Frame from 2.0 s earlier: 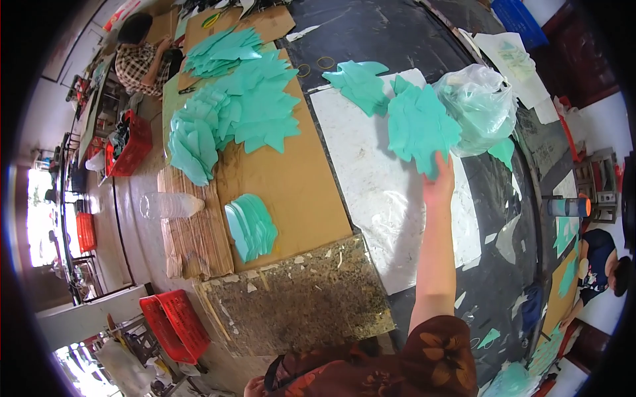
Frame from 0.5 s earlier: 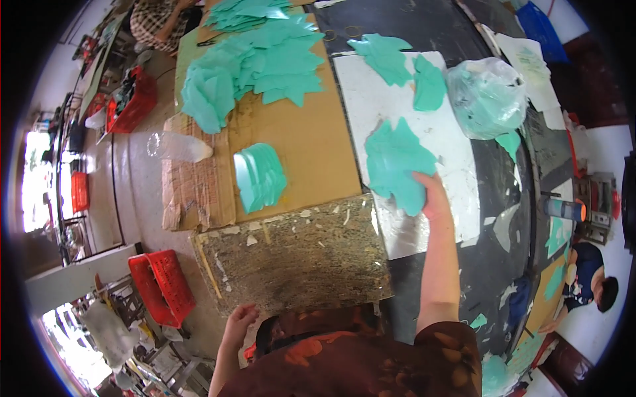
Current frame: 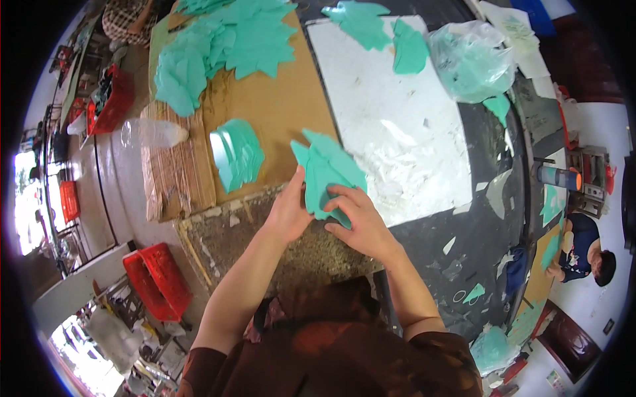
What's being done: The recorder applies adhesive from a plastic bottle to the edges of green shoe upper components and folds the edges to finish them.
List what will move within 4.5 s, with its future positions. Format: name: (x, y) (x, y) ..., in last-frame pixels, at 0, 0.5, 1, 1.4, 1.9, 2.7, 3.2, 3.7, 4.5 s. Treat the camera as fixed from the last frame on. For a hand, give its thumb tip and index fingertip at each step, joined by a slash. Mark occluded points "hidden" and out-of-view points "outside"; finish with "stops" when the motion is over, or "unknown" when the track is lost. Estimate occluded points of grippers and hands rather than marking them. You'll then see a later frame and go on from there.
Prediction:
bunch of jagged green shoe upper pieces: (331, 174) (327, 190) (322, 199) (320, 201) (334, 196) (389, 184) (390, 192) (367, 191) (275, 213)
V-shaped green shoe upper piece: hidden hidden hidden hidden hidden (335, 191) (321, 177) stops
green wing-shaped shoe upper piece: hidden (339, 164) (362, 160) (370, 171) hidden hidden hidden hidden hidden
left hand: (303, 171)/(319, 169) (301, 185)/(310, 180) (291, 192)/(301, 187) (293, 194)/(301, 188) (318, 193)/(323, 182) (324, 201)/(328, 185) (326, 213)/(328, 189) (355, 251)/(364, 224) (249, 231)/(258, 211)
right hand: (340, 218)/(341, 205) (340, 183)/(351, 160) (377, 167)/(375, 169) (390, 172)/(384, 174) (342, 204)/(350, 176) (410, 200)/(397, 172) (418, 210)/(403, 177) (403, 200)/(385, 180) (388, 83)/(409, 69)

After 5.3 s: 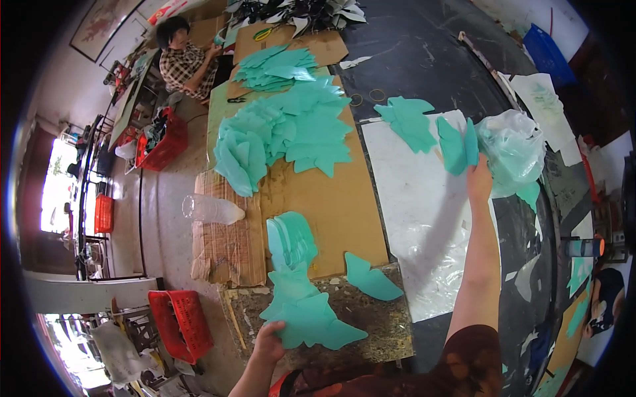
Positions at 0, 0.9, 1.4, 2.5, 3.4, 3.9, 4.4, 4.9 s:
bunch of jagged green shoe upper pieces: (303, 312) (303, 313) (306, 314) (312, 314) (312, 315) (369, 298) (443, 225) (438, 154)
small stack of green wing-shaped pieces: (457, 146) (453, 138) (465, 141) (455, 158) (472, 170) (482, 185) stops
left hand: (283, 323)/(291, 307) (279, 325)/(285, 310) (283, 327)/(290, 314) (292, 325)/(298, 313) (292, 325)/(300, 310) (342, 311)/(349, 296) (325, 314)/(333, 304) (286, 344)/(289, 339)
right hand: (472, 168)/(478, 156) (454, 164)/(464, 153) (473, 160)/(480, 156) (467, 194)/(473, 183) (484, 197)/(499, 180) (388, 313)/(378, 284) (449, 239)/(447, 226) (442, 156)/(442, 149)

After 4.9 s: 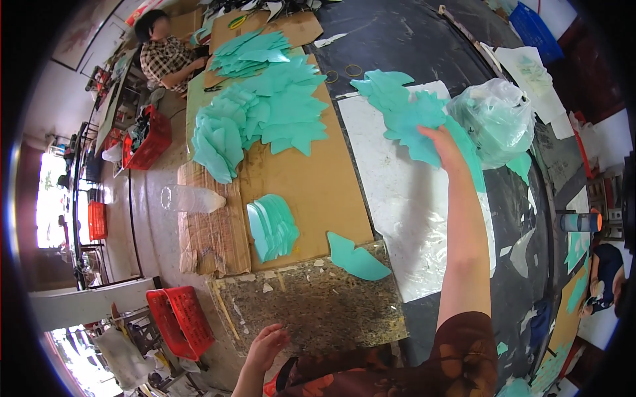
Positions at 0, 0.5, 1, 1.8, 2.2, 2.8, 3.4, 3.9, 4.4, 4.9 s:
small stack of green wing-shaped pieces: (467, 154) (458, 144) (453, 148) (463, 164) (454, 159) (467, 173) stops
green wing-shaped shoe upper piece: hidden hidden hidden hidden hidden hidden (435, 127) (431, 116) (425, 113) (426, 116)
left hand: (276, 332)/(280, 327) (278, 335)/(282, 330) (277, 335)/(280, 330) (278, 333)/(280, 328) (281, 333)/(281, 328) (285, 333)/(286, 328) (275, 342)/(276, 337) (274, 344)/(273, 339) (275, 347)/(274, 343) (275, 348)/(275, 344)
right hand: (423, 126)/(423, 121) (460, 150)/(475, 136) (459, 161)/(468, 157) (476, 175)/(476, 175) (475, 170)/(483, 164) (438, 163)/(445, 148) (439, 148)/(450, 139) (421, 136)/(431, 134) (437, 122)/(442, 116) (441, 129)/(450, 123)

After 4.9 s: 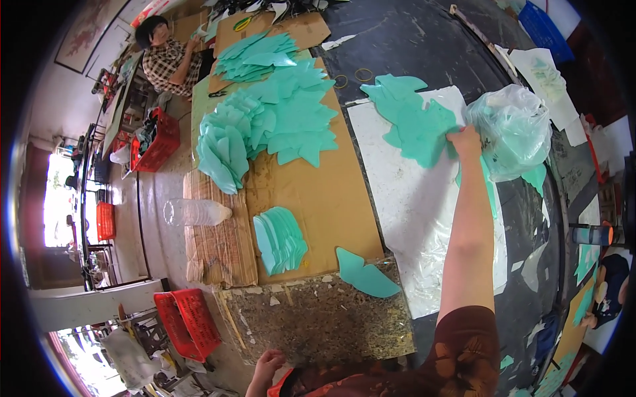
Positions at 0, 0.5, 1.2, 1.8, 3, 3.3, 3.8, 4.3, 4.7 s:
V-shaped green shoe upper piece: (365, 276) (365, 276) (365, 276) (368, 263) (282, 243) stops
green wing-shaped shoe upper piece: (438, 122) (487, 137) (474, 185) stops
left hand: (281, 357)/(281, 354) (279, 357)/(279, 353) (285, 373)/(285, 367) (267, 387)/(268, 383) (238, 377)/(241, 374) (214, 366)/(216, 362) (209, 353)/(213, 349) (183, 321)/(187, 318) (161, 282)/(164, 279)
right hand: (454, 137)/(463, 130) (500, 153)/(500, 147) (423, 265)/(425, 253) (377, 279)/(385, 267) (312, 301)/(303, 300) (226, 317)/(229, 309) (232, 339)/(238, 330) (233, 292)/(240, 292) (224, 291)/(229, 294)

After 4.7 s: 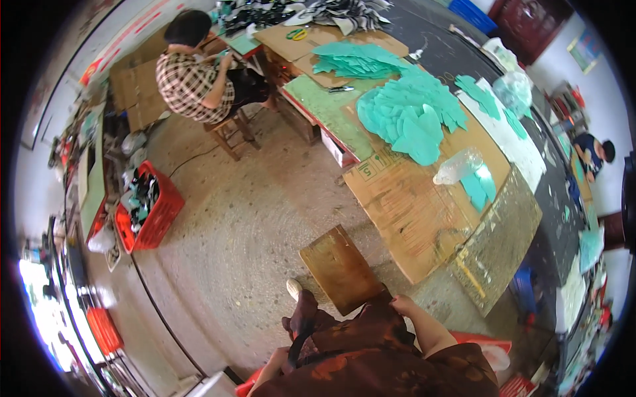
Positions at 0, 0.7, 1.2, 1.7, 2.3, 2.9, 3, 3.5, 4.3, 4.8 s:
left hand: (299, 356)/(297, 352) (239, 305)/(243, 308) (200, 247)/(204, 250) (213, 211)/(220, 211) (245, 196)/(251, 198) (274, 192)/(279, 197) (275, 190)/(281, 195) (298, 201)/(300, 204) (313, 213)/(317, 214) (326, 227)/(330, 228)
right hand: (385, 306)/(388, 308) (337, 316)/(336, 319) (294, 269)/(297, 277) (302, 231)/(303, 234) (339, 220)/(333, 229) (353, 272)/(350, 268) (354, 272)/(350, 269) (371, 270)/(370, 262) (389, 278)/(382, 275) (398, 269)/(390, 267)

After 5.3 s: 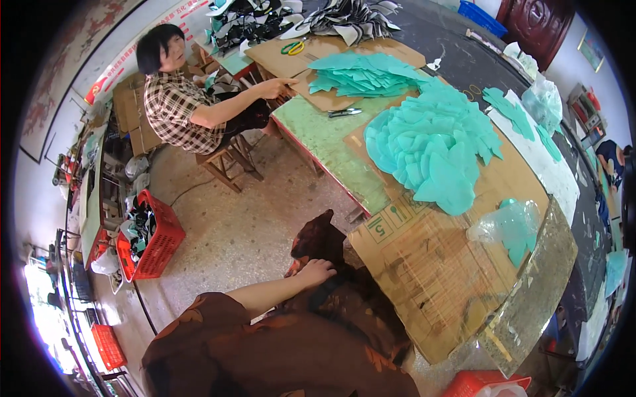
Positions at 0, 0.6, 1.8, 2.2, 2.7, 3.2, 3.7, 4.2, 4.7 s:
left hand: (329, 276)/(336, 272) (315, 242)/(316, 236) (276, 261)/(281, 248) (311, 303)/(325, 324) (308, 304)/(324, 318) (321, 311)/(330, 314) (344, 310)/(355, 313) (369, 282)/(377, 284) (304, 227)/(311, 223)
right hand: (405, 319)/(395, 318) (418, 362)/(416, 360) (507, 260)/(517, 227) (330, 256)/(322, 238) (318, 265)/(317, 250) (329, 282)/(327, 259) (371, 292)/(368, 264) (399, 302)/(398, 276) (549, 230)/(562, 213)

